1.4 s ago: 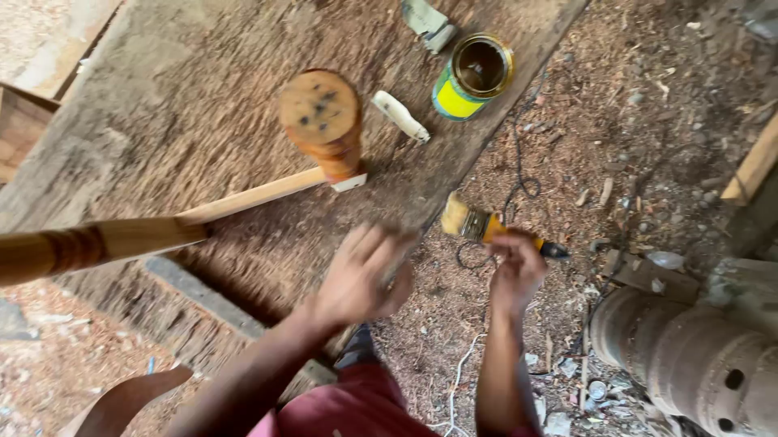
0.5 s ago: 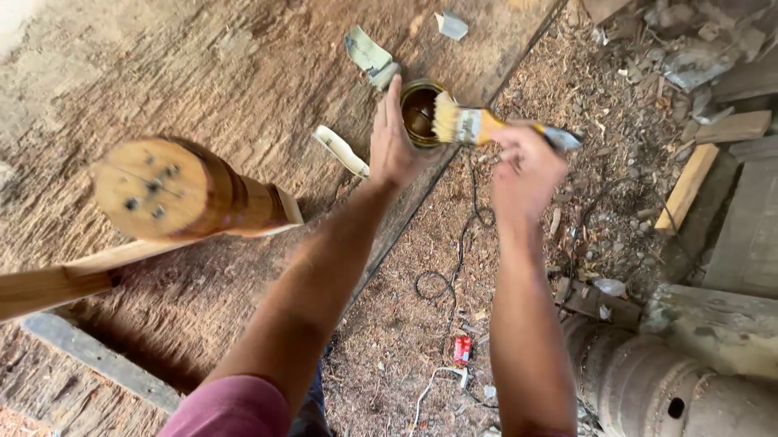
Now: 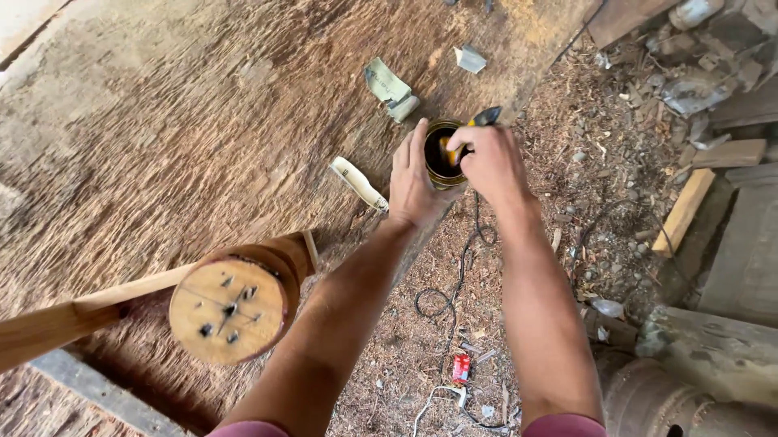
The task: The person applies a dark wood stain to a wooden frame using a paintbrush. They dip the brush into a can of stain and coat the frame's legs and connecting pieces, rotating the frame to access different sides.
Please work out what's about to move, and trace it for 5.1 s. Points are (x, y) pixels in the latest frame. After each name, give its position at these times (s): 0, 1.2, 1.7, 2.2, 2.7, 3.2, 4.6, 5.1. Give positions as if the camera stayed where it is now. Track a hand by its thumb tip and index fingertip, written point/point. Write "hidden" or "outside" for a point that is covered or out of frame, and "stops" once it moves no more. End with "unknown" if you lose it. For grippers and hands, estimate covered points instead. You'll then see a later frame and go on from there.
yellow-handled paintbrush: (466, 136) (473, 174) (456, 300) (445, 375) outside hidden outside outside
wooden frame with two turned legs: (152, 284) (152, 284) (152, 284) (152, 284) (152, 284) (152, 284) (185, 251) (205, 228)
left hand: (460, 189)/(421, 122) (462, 191)/(408, 122) (414, 327)/(402, 280) outside (84, 422)/(84, 417) outside outside/(158, 411) (253, 427)/(220, 376)
right hand: (469, 156)/(445, 155) (488, 189)/(479, 202) unknown

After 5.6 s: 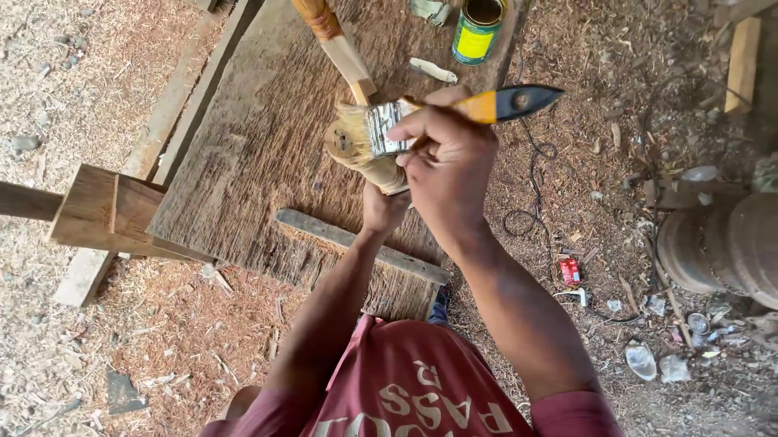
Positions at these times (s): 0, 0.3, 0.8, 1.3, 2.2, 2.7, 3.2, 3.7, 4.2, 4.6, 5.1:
yellow-handled paintbrush: (444, 117) (408, 139) (349, 174) (340, 156) (355, 143) (402, 177) (499, 161) (518, 164) (508, 163) (495, 183) (493, 187)
wooden frame with two turned legs: (361, 93) (361, 105) (356, 113) (357, 110) (361, 109) (363, 115) (376, 120) (376, 122) (375, 120) stops
left hand: (430, 179)/(405, 160) (416, 189)/(396, 164) (384, 186)/(374, 169) (384, 191)/(375, 176) (407, 199)/(392, 182) (416, 190)/(398, 172) (441, 182)/(407, 163) (446, 183)/(412, 161) (431, 192)/(411, 157) stops
right hand: (424, 124)/(414, 123) (379, 154)/(369, 151) (327, 178)/(312, 189) (322, 162)/(304, 179) (345, 156)/(326, 164) (385, 175)/(369, 189) (484, 157)/(468, 167) (495, 168)/(496, 154) (492, 157)/(488, 152) (479, 185)/(472, 176) (479, 186)/(473, 176)

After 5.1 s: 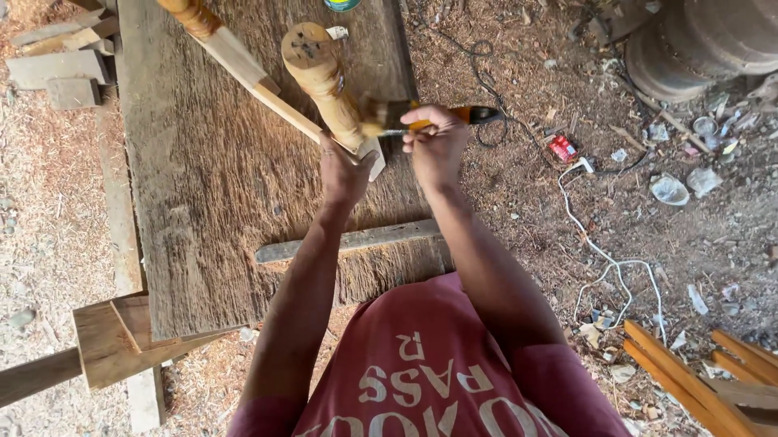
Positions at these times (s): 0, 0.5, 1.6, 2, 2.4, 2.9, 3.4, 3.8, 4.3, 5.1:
yellow-handled paintbrush: (425, 117) (417, 136) (420, 133) (414, 145) (411, 109) (426, 106) (364, 186) (333, 183) (378, 181) (319, 185)
left hand: (377, 157)/(337, 133) (378, 160)/(339, 136) (373, 162)/(339, 134) (368, 165)/(333, 142) (376, 156)/(325, 136) (377, 157)/(334, 134) (365, 159)/(354, 135) (361, 147)/(353, 135) (384, 152)/(362, 136) (366, 147)/(356, 130)
right hand: (413, 124)/(400, 118) (403, 145)/(386, 143) (404, 144)/(393, 139) (403, 154)/(390, 155) (402, 124)/(386, 126) (404, 133)/(392, 123) (382, 196)/(330, 187) (352, 195)/(316, 173) (365, 193)/(348, 162) (339, 193)/(300, 173)

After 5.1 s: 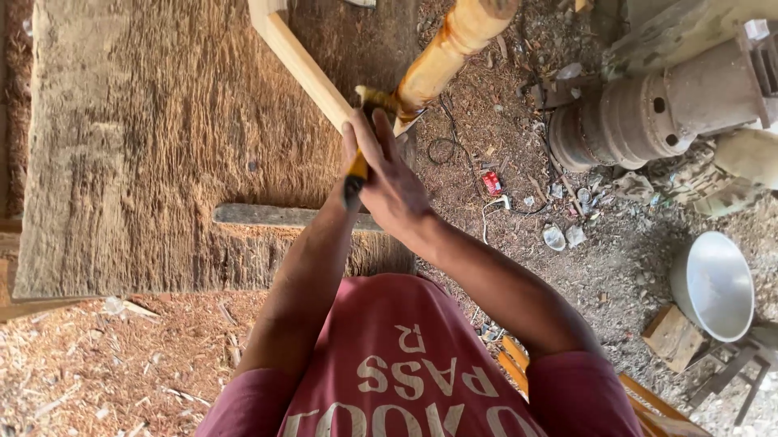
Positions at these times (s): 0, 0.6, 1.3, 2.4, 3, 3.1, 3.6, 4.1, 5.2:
yellow-handled paintbrush: (363, 152) (377, 157) (361, 148) (382, 145) (437, 161) (463, 155) (467, 156) (473, 158) (429, 186)
wooden frame with two turned legs: (309, 75) (315, 71) (315, 76) (318, 71) (315, 71) (313, 66) (321, 73) stops
left hand: (388, 127)/(380, 106) (384, 131)/(379, 116) (386, 144)/(389, 113) (392, 111)/(390, 105) (401, 131)/(376, 104) (403, 134)/(373, 105) (405, 140)/(381, 116) (408, 137)/(386, 116) (395, 130)/(382, 113)
right hand: (377, 167)/(351, 133) (394, 176)/(371, 131) (369, 163)/(361, 118) (378, 152)/(376, 115) (431, 157)/(415, 133) (448, 154)/(437, 131) (436, 142)/(443, 126) (429, 161)/(430, 144) (408, 172)/(428, 159)

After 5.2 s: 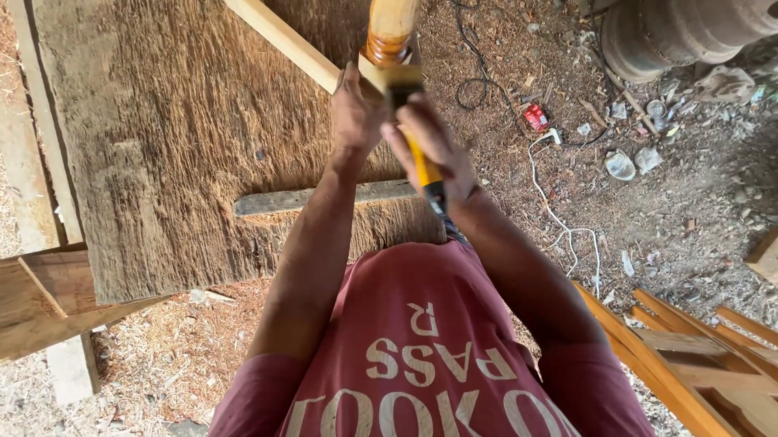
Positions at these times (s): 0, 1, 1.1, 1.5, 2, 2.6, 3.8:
yellow-handled paintbrush: (416, 143) (403, 130) (423, 123) (436, 106) (459, 58) (455, 86) (469, 78)
left hand: (384, 86)/(367, 71) (375, 84)/(371, 74) (395, 88)/(372, 69) (394, 92)/(366, 72) (397, 93)/(369, 66) (398, 97)/(369, 79) (399, 95)/(362, 54)
right hand: (392, 132)/(406, 114) (384, 128)/(381, 113) (407, 121)/(409, 96) (418, 122)/(400, 114) (432, 57)/(411, 50) (453, 110)/(421, 94) (459, 97)/(434, 70)

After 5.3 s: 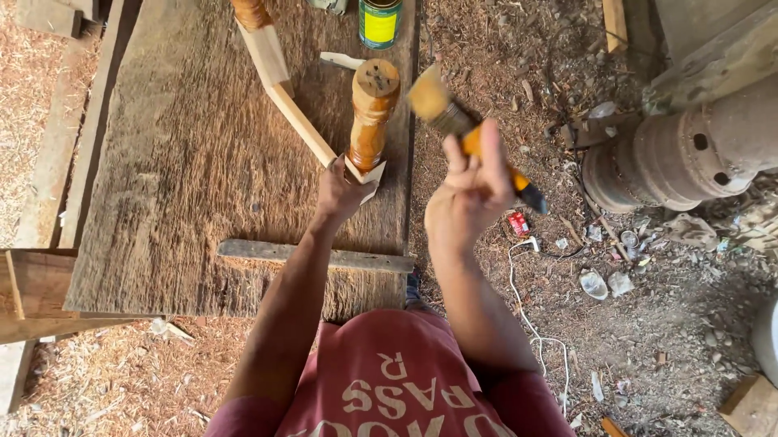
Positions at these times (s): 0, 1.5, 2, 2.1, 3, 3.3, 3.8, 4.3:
yellow-handled paintbrush: (472, 137) (520, 94) (515, 85) (508, 70) (516, 91) (457, 146) (502, 119) (416, 159)
wooden frame with two turned legs: (303, 125) (305, 183) (299, 188) (300, 188) (277, 181) (281, 189) (276, 186) (270, 189)
left hand: (379, 189)/(355, 163) (410, 170)/(389, 153) (406, 169)/(385, 150) (404, 171)/(385, 148) (410, 175)/(402, 144) (406, 172)/(402, 143) (401, 174)/(399, 148) (403, 172)/(394, 151)
right hand: (466, 158)/(474, 132) (508, 100)/(512, 89) (491, 88)/(479, 80) (488, 85)/(483, 62) (497, 115)/(490, 88) (437, 134)/(426, 110) (493, 109)/(475, 109) (401, 136)/(382, 126)

